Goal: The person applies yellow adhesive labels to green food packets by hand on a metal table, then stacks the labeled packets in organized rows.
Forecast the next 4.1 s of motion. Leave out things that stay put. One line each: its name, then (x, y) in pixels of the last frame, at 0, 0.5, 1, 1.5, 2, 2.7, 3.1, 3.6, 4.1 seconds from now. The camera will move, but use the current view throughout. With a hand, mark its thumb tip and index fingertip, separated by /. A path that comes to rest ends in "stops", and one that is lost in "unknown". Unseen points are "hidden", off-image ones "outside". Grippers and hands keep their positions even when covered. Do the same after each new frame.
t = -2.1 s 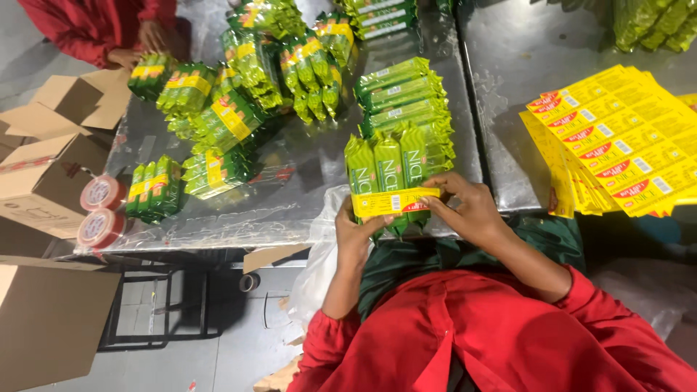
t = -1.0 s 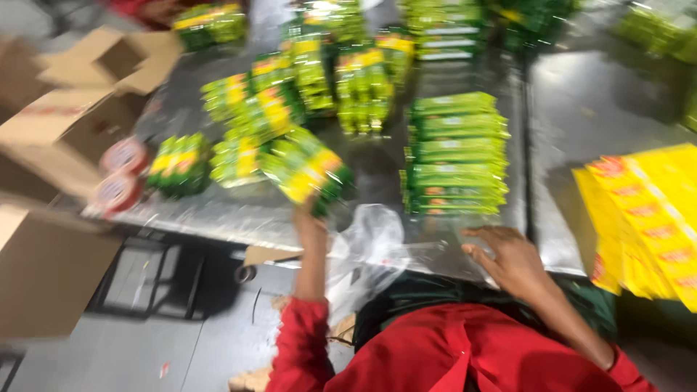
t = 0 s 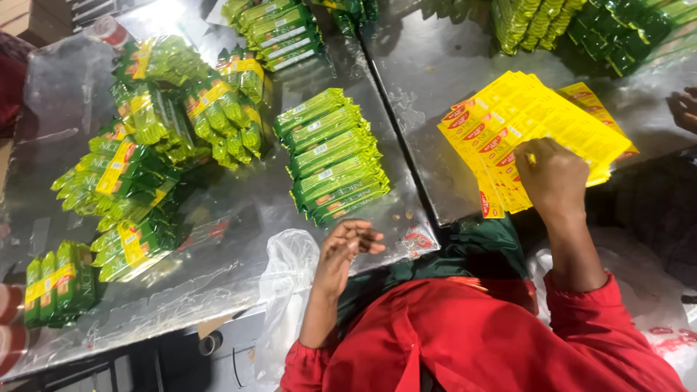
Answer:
sheet of yellow labels: (555, 131) (332, 238) (330, 230) (342, 268) (353, 278) (257, 251) (250, 254) stops
yellow label strip: hidden hidden hidden hidden hidden (436, 143) (381, 222) (375, 260) (343, 215)
left hand: (355, 242)/(368, 224) (290, 263)/(278, 236) (284, 286)/(243, 272) (326, 277)/(322, 264) (334, 277)/(329, 267) (219, 259)/(196, 262) (353, 258)/(344, 238) (344, 232)/(342, 229) (320, 180)/(316, 177)
right hand: (515, 149)/(521, 151) (370, 270)/(358, 265) (343, 192)/(332, 171) (323, 264)/(312, 254) (333, 275)/(319, 262) (467, 137)/(466, 144) (379, 223)/(383, 215) (373, 258)/(374, 258) (346, 220)/(342, 216)

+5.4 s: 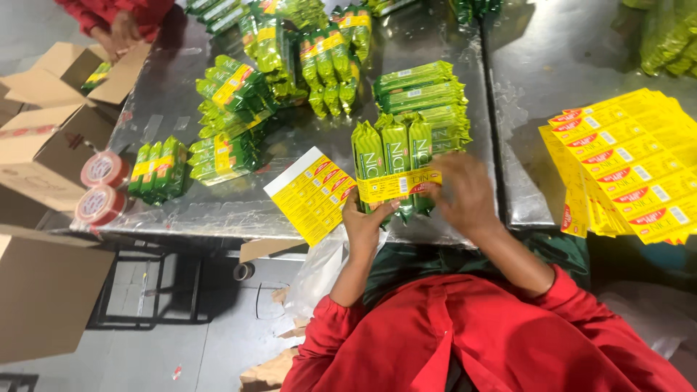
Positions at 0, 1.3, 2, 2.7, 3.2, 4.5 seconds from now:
bundle of green biscuit packets: (392, 166) (186, 118) (231, 98) stops
sheet of yellow labels: (311, 195) (311, 195) (311, 195) (299, 174) (300, 159) (397, 161)
yellow label strip: (399, 185) (184, 114) (219, 98) stops
left hand: (396, 203)/(377, 186) (210, 128)/(177, 132) (245, 132)/(216, 128) (274, 174)/(259, 172) (271, 185)/(265, 185) (395, 218)/(395, 215)
right hand: (425, 189)/(433, 163) (409, 237)/(402, 203) (401, 231)/(399, 199) (403, 232)/(399, 205) (392, 185)/(399, 142) (396, 210)/(401, 195)

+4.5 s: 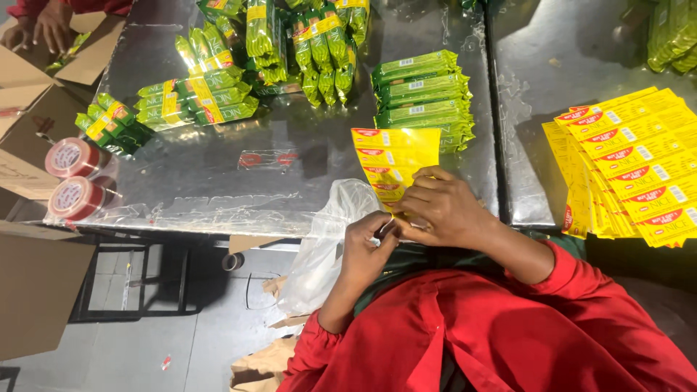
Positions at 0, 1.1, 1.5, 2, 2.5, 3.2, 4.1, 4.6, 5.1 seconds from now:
bundle of green biscuit packets: (449, 136) (449, 136) (449, 136) (449, 136) (452, 156) (451, 166) (421, 159) (349, 175) (225, 147)
sheet of yellow labels: (396, 169) (321, 176) stops
yellow label strip: hidden (486, 145) (435, 192) (451, 200) (487, 203) (483, 209) (423, 176) (353, 193) (222, 143)
left hand: (395, 229)/(395, 226) (333, 198)/(323, 184) (408, 174)/(406, 161) (425, 177)/(419, 162) (422, 192)/(422, 167) (443, 210)/(450, 181) (414, 190)/(384, 138) (364, 204)/(334, 182) (254, 159)/(224, 169)
right hand: (398, 222)/(402, 206) (507, 151)/(507, 150) (443, 241)/(443, 233) (451, 191)/(456, 185) (470, 182)/(469, 187) (464, 179)/(467, 183) (443, 175)/(453, 161) (378, 206)/(394, 158) (341, 240)/(331, 203)

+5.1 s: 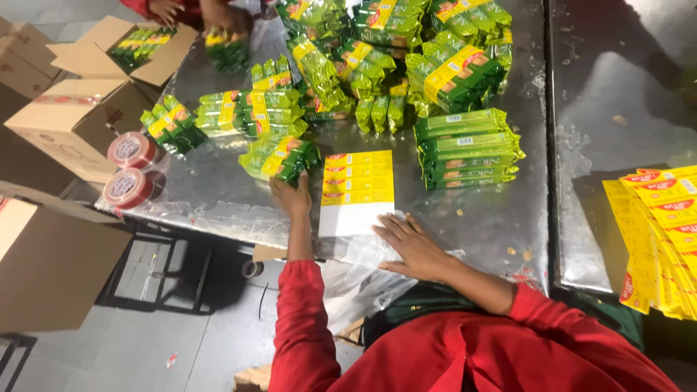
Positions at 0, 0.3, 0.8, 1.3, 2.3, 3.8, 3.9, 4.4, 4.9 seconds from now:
bundle of green biscuit packets: (280, 159) (267, 131) (268, 144) stops
bundle of green biscuit packets: (469, 163) (469, 163) (469, 163) (469, 163) (469, 163) (469, 163) (469, 163) (472, 166) (491, 203)
bundle of green biscuit packets: (221, 113) (216, 98) (222, 111) stops
sheet of yellow labels: (357, 193) (357, 193) (369, 225) (412, 247) (440, 285) (344, 215) stops
yellow label strip: (279, 156) (265, 128) (265, 141) stops
yellow label strip: hidden hidden hidden hidden hidden (454, 235) (452, 241) (523, 254) (531, 255)
left hand: (302, 172)/(271, 178) (287, 149)/(266, 149) (312, 245)/(342, 255) (385, 267)/(389, 255) (427, 300)/(418, 289) (437, 216)/(437, 222) (437, 212)/(438, 217) (451, 177)/(449, 146) (466, 235)/(472, 210)
right hand: (381, 267)/(375, 227) (388, 257)/(384, 225) (420, 258)/(409, 247) (436, 302)/(431, 287) (436, 287)/(438, 273) (485, 277)/(473, 260) (490, 281)/(481, 260) (525, 223)/(524, 216) (521, 225)/(530, 205)

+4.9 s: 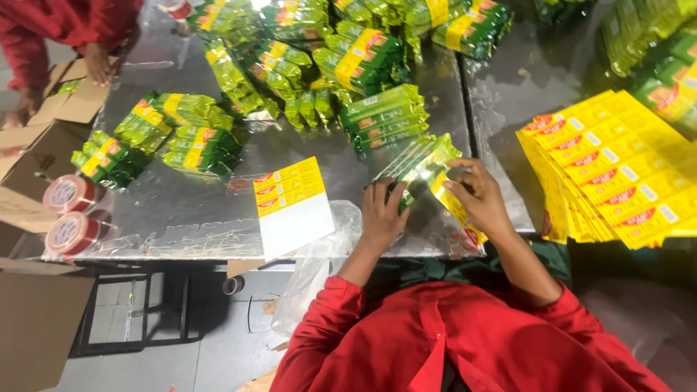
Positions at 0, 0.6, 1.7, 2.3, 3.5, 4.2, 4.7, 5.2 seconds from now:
bundle of green biscuit packets: (414, 171) (412, 175) (390, 180) (313, 206) (192, 118) stops
sheet of yellow labels: (293, 206) (293, 206) (293, 206) (293, 206) (323, 237) (382, 246) (382, 250) (385, 251)
yellow label strip: (457, 210) (445, 209) (392, 187) (318, 214) (179, 106) stops
left hand: (406, 207)/(403, 182) (409, 214)/(417, 186) (390, 202)/(361, 164) (328, 234)/(302, 219) (296, 263)/(307, 259) (367, 248)/(367, 236) stops
right hand: (447, 186)/(451, 166) (431, 181)/(437, 163) (419, 178)/(427, 160) (354, 214)/(355, 198) (362, 270)/(345, 249) (371, 235)/(368, 221) (378, 240)/(378, 227) (378, 235)/(372, 222)

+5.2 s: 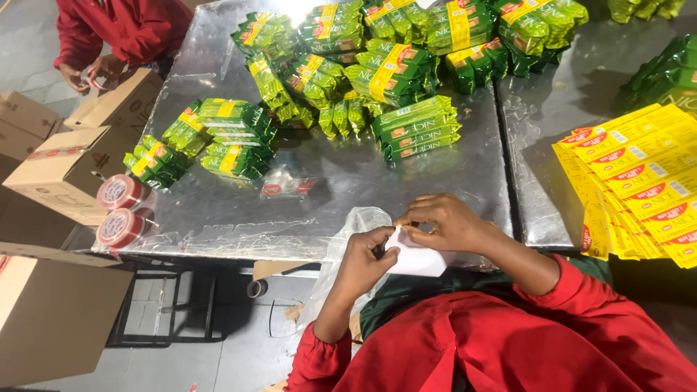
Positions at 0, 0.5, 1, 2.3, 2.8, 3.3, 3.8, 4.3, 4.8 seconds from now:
bundle of green biscuit packets: (416, 128) (416, 128) (416, 128) (411, 124) (453, 164) (466, 185) (461, 180) (442, 169) (429, 164)
sheet of yellow labels: (414, 253) (404, 234) (324, 208) (312, 214) stops
yellow label strip: hidden hidden (488, 137) (497, 223) (507, 224) (490, 224) (482, 222) (453, 180) (427, 178)
left hand: (397, 251)/(399, 236) (384, 240)/(385, 224) (303, 233)/(285, 219) (414, 144)/(394, 114) (438, 191)/(425, 161) (455, 223)/(453, 195) (451, 219)/(451, 185) (432, 197)/(419, 139) (431, 201)/(390, 161)
right hand: (407, 237)/(402, 224) (414, 206)/(410, 202) (512, 142)/(492, 137) (498, 192)/(498, 195) (494, 194)/(496, 201) (477, 196)/(484, 205) (468, 197)/(491, 180) (471, 196)/(478, 184) (450, 204)/(463, 172)

